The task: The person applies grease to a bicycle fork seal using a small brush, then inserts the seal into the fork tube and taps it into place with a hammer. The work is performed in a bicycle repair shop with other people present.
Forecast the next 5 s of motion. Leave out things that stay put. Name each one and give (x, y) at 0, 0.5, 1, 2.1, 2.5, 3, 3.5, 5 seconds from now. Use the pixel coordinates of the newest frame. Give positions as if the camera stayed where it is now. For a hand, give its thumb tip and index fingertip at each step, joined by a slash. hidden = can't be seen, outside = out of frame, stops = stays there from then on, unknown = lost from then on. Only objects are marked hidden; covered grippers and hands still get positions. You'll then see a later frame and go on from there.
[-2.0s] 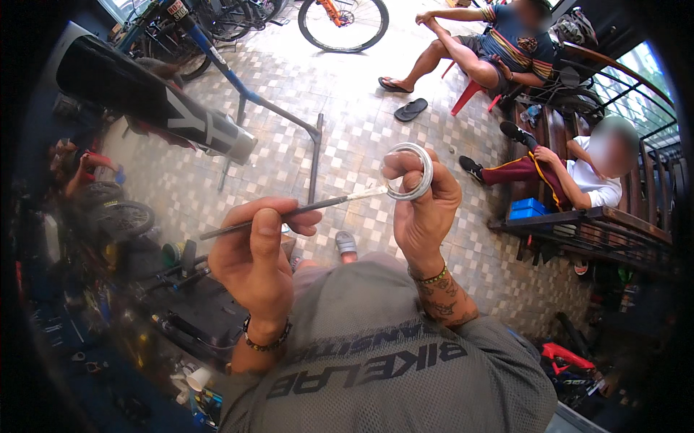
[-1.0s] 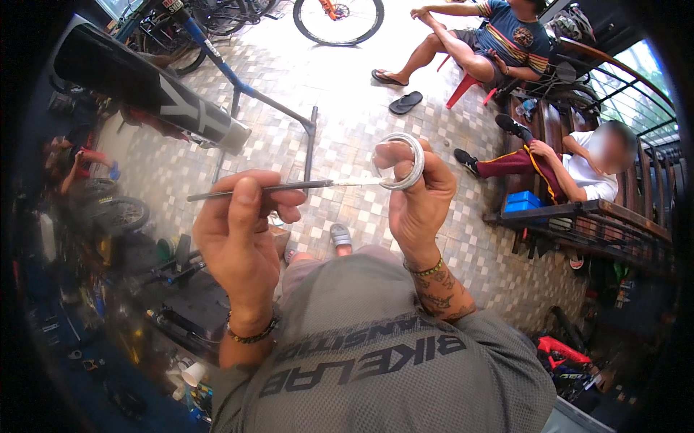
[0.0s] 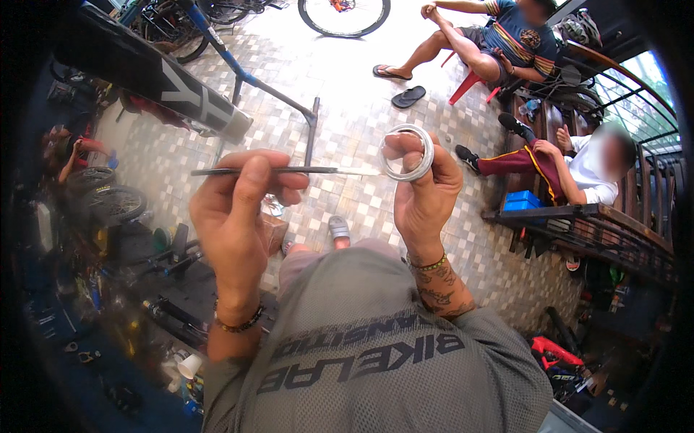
thin black brush with white tip: (288, 170) (289, 182) (297, 183) hidden hidden hidden hidden (224, 200)
silver seal ring: (407, 153) (398, 148) (394, 145) (166, 236) (175, 210) (186, 181) (189, 185) (302, 133)
left hand: (252, 161)/(275, 152) (255, 172)/(279, 161) (254, 172)/(280, 163) (115, 393)/(114, 381) (117, 362)/(118, 357) (145, 364)/(149, 365) (176, 359)/(179, 359) (210, 210)/(213, 194)
right hand: (404, 161)/(399, 138) (394, 156)/(393, 135) (389, 150)/(386, 135) (167, 233)/(164, 229) (174, 208)/(171, 204) (185, 178)/(182, 176) (186, 190)/(188, 188) (305, 141)/(302, 131)

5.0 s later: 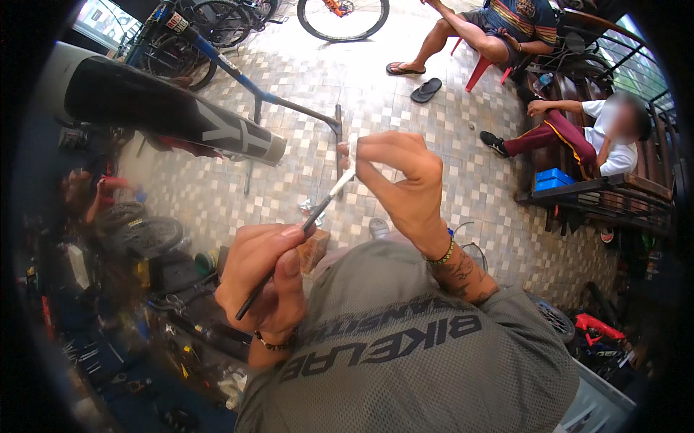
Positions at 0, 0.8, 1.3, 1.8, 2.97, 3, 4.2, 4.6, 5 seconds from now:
thin black brush with white tip: (300, 235) (326, 240) (334, 259) (300, 249) outside outside (236, 244) (417, 215) (386, 182)
silver seal ring: (354, 157) (373, 157) (387, 172) (600, 117) outside hidden (620, 118) (489, 123) (483, 117)
left hand: (288, 246)/(289, 231) (317, 247)/(321, 235) (322, 268)/(326, 252) (275, 268)/(286, 254) outside/(218, 427) outside/(208, 423) (189, 266)/(224, 246) (390, 244)/(388, 208) (355, 211)/(362, 179)
right hand: (357, 164)/(354, 155) (377, 161)/(369, 155) (389, 180)/(386, 171) (597, 131)/(593, 118) outside outside (628, 118)/(624, 105) (504, 131)/(489, 112) (487, 124)/(479, 101)

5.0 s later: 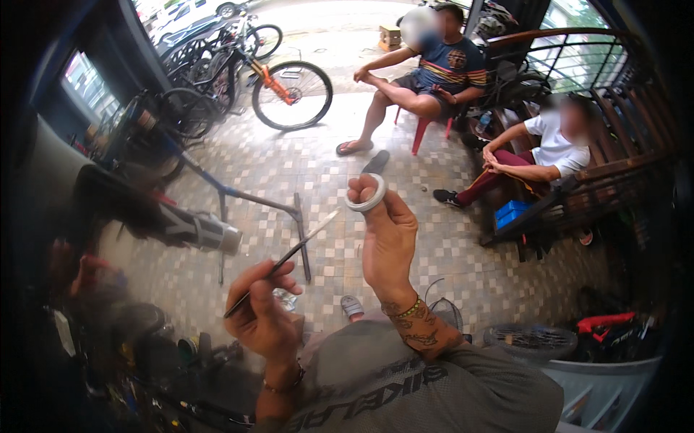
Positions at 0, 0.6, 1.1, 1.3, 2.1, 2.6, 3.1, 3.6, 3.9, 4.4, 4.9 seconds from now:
thin black brush with white tip: (281, 263) (287, 261) (283, 260) (300, 262) (306, 272) (312, 288) (290, 288) (280, 285) (288, 290) (272, 272) (276, 257)
silver seal ring: (365, 192) (358, 198) (359, 196) (353, 197) (356, 203) (357, 213) (370, 222) (372, 230) (373, 229) (370, 230) (364, 241)
left hand: (257, 285)/(266, 263) (275, 276)/(281, 257) (273, 273)/(280, 256) (287, 275)/(294, 257) (296, 284)/(301, 268) (302, 299)/(307, 283) (282, 295)/(288, 279) (269, 289)/(276, 274) (275, 292)/(283, 276) (261, 277)/(272, 263) (257, 261)/(271, 244)
right hand: (367, 197)/(361, 179) (365, 201)/(355, 183) (372, 197)/(355, 182) (367, 197)/(351, 182) (371, 203)/(351, 190) (373, 208)/(352, 199) (385, 211)/(364, 210) (386, 216)/(362, 222) (388, 214)/(364, 221) (384, 214)/(360, 222) (371, 229)/(357, 231)

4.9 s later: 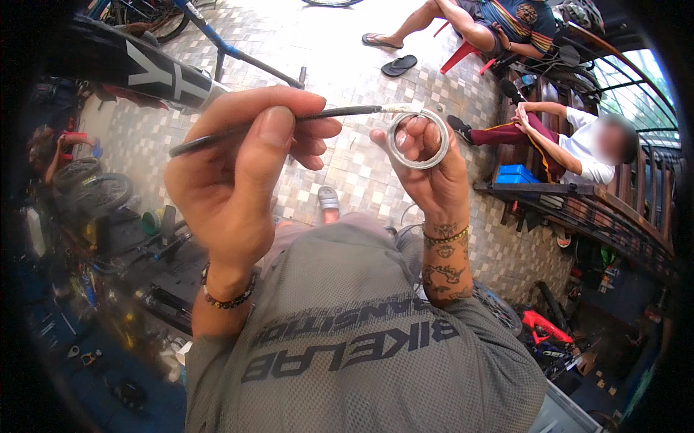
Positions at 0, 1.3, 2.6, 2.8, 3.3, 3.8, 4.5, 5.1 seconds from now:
thin black brush with white tip: (297, 118) (310, 192) (315, 170) (314, 168) (295, 164) (221, 149) (123, 259) (116, 302)
silver seal ring: (418, 139) (419, 115) (411, 101) (404, 95) (394, 92) (389, 85) hidden hidden
left hand: (261, 117)/(294, 94) (283, 189)/(311, 159) (307, 170)/(322, 150) (307, 168)/(323, 148) (283, 169)/(299, 148) (172, 190)/(189, 171) (110, 301)/(111, 268) (113, 332)/(111, 309)
right hand: (432, 127)/(412, 121) (417, 145)/(412, 131) (407, 145)/(402, 98) (425, 138)/(403, 83) (431, 128)/(395, 78) (414, 132)/(389, 75) unknown

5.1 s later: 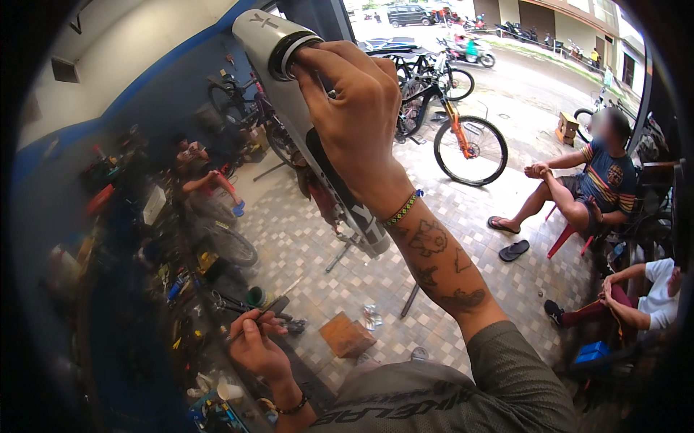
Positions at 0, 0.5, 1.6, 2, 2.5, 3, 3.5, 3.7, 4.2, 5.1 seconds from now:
thin black brush with white tip: (265, 311) (265, 310) (185, 40) (233, 13) (253, 5) (244, 15) (245, 10) (243, 12) (245, 12) (216, 369)
left hand: (244, 321)/(254, 310) (247, 316)/(256, 306) (230, 70)/(207, 44) (273, 60)/(251, 18) (278, 55)/(261, 16) (279, 60)/(258, 23) (298, 47)/(259, 21) (291, 42)/(262, 17) (284, 60)/(263, 19) (215, 389)/(212, 386)
right hand: (300, 74)/(300, 59) (295, 72)/(294, 60) (299, 71)/(297, 62) (296, 81)/(291, 61) (298, 73)/(298, 56) (319, 63)/(334, 40) (313, 51)/(324, 23) (311, 46)/(316, 21) (311, 58)/(321, 28) (466, 333)/(465, 337)

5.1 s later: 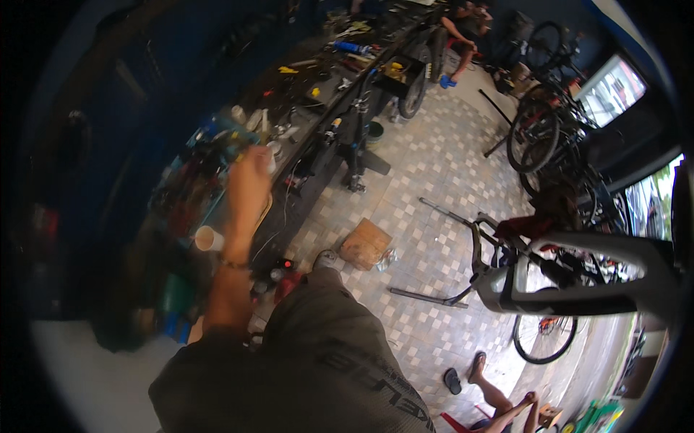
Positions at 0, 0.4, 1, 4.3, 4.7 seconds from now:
thin black brush with white tip: (308, 162) (259, 156) hidden hidden hidden
left hand: (269, 158)/(272, 151) (251, 147)/(247, 142) (443, 187)/(446, 181) (529, 39)/(531, 54) (541, 205)/(550, 198)
right hand: (389, 371)/(384, 369) (415, 327)/(412, 327) (469, 214)/(435, 186) (398, 412)/(397, 411) (381, 339)/(380, 338)

